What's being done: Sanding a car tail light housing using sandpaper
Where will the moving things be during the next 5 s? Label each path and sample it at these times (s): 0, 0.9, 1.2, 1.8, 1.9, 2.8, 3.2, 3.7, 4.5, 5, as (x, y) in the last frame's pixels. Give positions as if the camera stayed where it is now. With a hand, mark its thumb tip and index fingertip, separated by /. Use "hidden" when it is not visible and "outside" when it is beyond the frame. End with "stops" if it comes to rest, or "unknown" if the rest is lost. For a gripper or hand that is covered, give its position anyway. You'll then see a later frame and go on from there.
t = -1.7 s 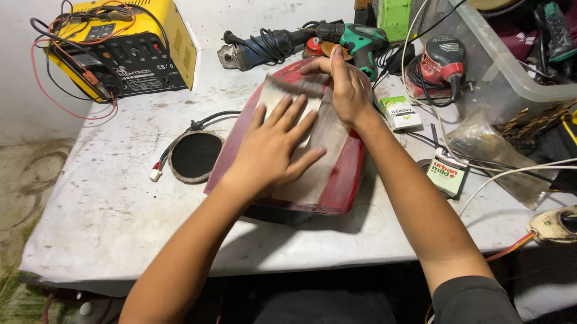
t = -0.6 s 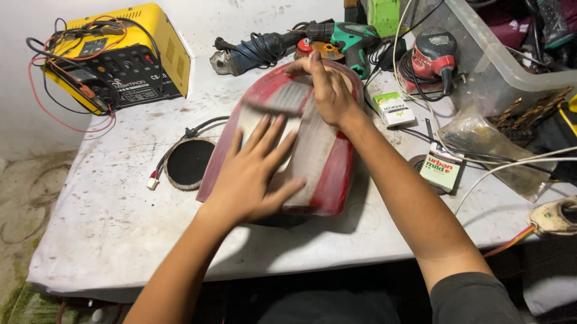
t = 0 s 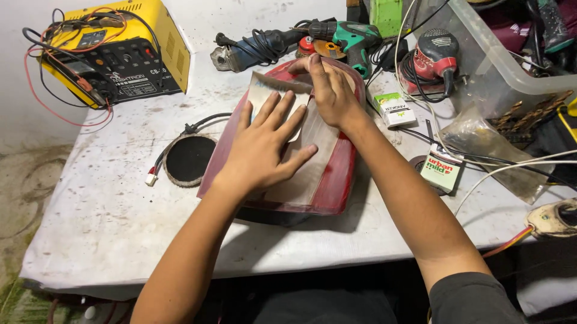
sheet of sandpaper: (276, 103) (273, 99) (246, 201) (273, 101) (259, 139) (248, 193) (267, 94) (255, 189) (247, 182) (280, 102)
left hand: (314, 150)/(306, 107) (312, 147)/(301, 105) (287, 249)/(275, 193) (315, 148)/(301, 104) (302, 187)/(288, 136) (293, 232)/(275, 181) (313, 133)/(297, 92) (297, 229)/(282, 180) (286, 220)/(273, 173) (320, 141)/(309, 104)
right hand: (316, 56)/(288, 75) (313, 59)/(283, 76) (308, 61)/(288, 77) (315, 55)/(283, 72) (315, 55)/(284, 73) (311, 60)/(288, 77) (310, 59)/(290, 73) (313, 58)/(287, 76) (354, 40)/(305, 52) (350, 43)/(304, 55)

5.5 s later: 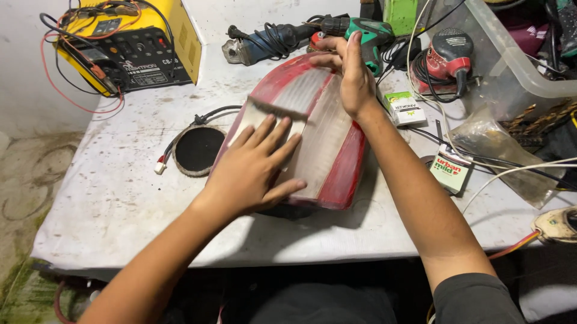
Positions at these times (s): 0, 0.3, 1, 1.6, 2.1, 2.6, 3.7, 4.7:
sheet of sandpaper: (271, 131) (284, 109) (284, 105) (302, 80) (263, 155) (302, 78) (275, 129) (288, 90)
left hand: (304, 186)/(299, 137) (315, 158)/(310, 120) (316, 162)/(312, 113) (334, 127)/(328, 90) (295, 208)/(292, 155) (341, 119)/(329, 88) (303, 179)/(303, 132) (324, 138)/(317, 96)
right hand: (361, 37)/(314, 47) (360, 37)/(314, 46) (357, 37)/(313, 48) (352, 38)/(312, 48) (357, 41)/(312, 49) (356, 38)/(312, 51) (323, 49)/(319, 28) outside/(362, 320)

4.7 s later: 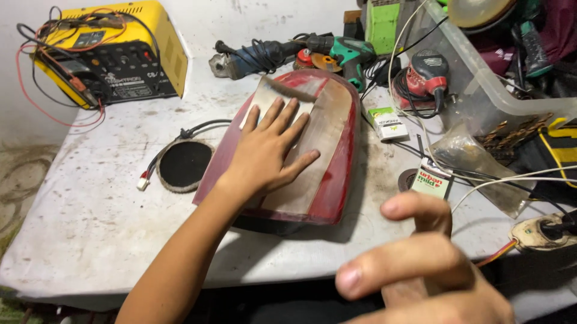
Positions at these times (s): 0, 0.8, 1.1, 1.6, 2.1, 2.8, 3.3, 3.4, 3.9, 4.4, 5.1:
sheet of sandpaper: (280, 108) (281, 105) (279, 119) (281, 112) (252, 173) (270, 121) (243, 156) (257, 121) (219, 199) (258, 101) (265, 142)
left hand: (316, 155)/(308, 114) (318, 148)/(309, 116) (311, 166)/(304, 126) (313, 157)/(307, 120) (288, 226)/(282, 172) (308, 176)/(298, 126) (280, 205)/(271, 152) (293, 171)/(285, 122) (259, 247)/(246, 193) (297, 146)/(286, 103) (302, 194)/(295, 142)
right hand: outside (318, 82)/(310, 79) (329, 72)/(321, 72) (332, 80)/(317, 77) (329, 85)/(313, 86) stops

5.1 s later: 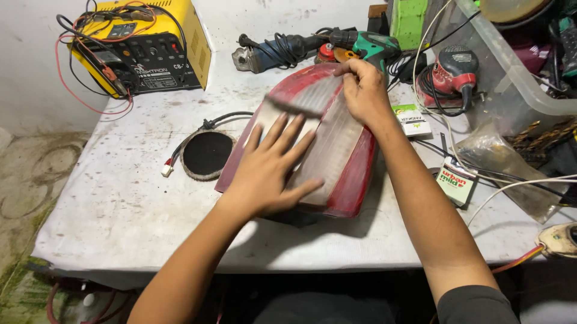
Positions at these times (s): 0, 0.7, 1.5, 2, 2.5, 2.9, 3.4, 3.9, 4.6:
sheet of sandpaper: (286, 130) (275, 163) (278, 151) (291, 112) (250, 170) (272, 118) (262, 163) (288, 106) (305, 99)
left hand: (321, 183)/(316, 131) (309, 212)/(303, 161) (311, 201)/(308, 149) (322, 155)/(320, 115) (286, 215)/(278, 166) (308, 166)/(301, 121) (301, 216)/(290, 160) (319, 155)/(315, 110) (258, 185)/(256, 150)
right hand: (350, 76)/(335, 74) (348, 70)/(338, 70) (354, 57)/(343, 72) (353, 56)/(342, 75) (355, 55)/(338, 70) (339, 67)/(340, 72) (342, 66)/(340, 71) (345, 62)/(339, 70) (277, 146)/(270, 105)

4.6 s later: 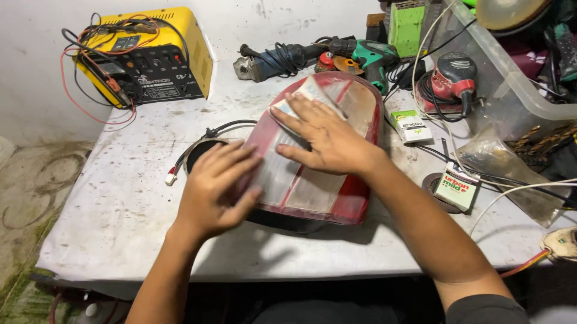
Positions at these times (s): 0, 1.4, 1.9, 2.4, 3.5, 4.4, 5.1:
red and clear car tail light housing: (307, 151) (285, 146) stops
sheet of sandpaper: (308, 108) (336, 117) (332, 117) (340, 115) (286, 181) (293, 169) (336, 118)
left hand: (263, 193)/(261, 159) (229, 153)/(231, 150) (231, 158)/(228, 128) stops
right hand: (281, 154)/(274, 114) (322, 172)/(309, 128) (314, 175)/(305, 128) (316, 176)/(310, 120) (280, 261)/(255, 196) (284, 236)/(262, 183) (317, 175)/(308, 126)

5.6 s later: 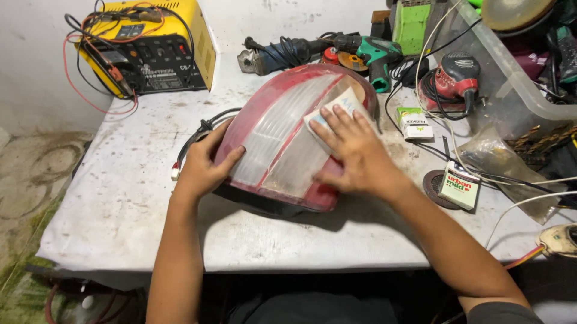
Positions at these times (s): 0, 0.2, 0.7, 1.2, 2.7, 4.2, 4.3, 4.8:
sheet of sandpaper: (338, 119) (289, 178) (302, 160) (325, 122) (286, 185) (332, 131) (308, 167) (295, 192)
right hand: (313, 183)/(310, 125) (282, 259)/(260, 197) (291, 226)/(272, 174) (304, 189)/(297, 134) (282, 253)/(261, 202) (319, 169)/(307, 158) (300, 203)/(283, 194) (294, 227)/(280, 221)

